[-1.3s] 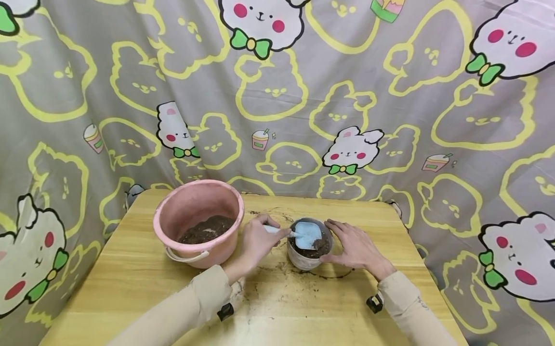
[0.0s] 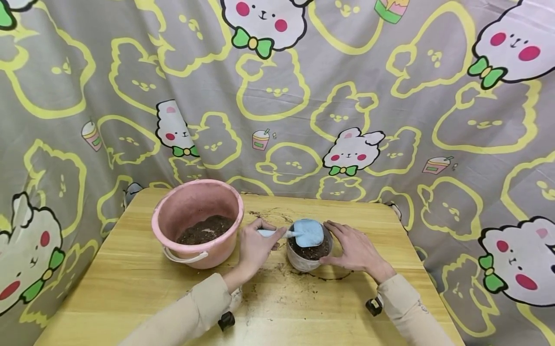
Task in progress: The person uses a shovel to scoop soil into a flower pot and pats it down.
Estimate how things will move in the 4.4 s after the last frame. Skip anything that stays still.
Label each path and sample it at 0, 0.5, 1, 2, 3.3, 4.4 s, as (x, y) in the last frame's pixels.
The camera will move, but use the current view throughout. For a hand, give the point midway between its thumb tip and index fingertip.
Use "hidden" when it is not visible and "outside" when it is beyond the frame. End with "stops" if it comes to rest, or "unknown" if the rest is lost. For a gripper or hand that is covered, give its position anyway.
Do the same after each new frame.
small light blue shovel: (297, 234) (297, 238) (298, 240) (296, 232) (294, 236) (197, 221)
left hand: (281, 231) (283, 236) (283, 234) (283, 228) (279, 230) (187, 209)
right hand: (323, 243) (323, 243) (322, 243) (322, 243) (322, 242) (237, 226)

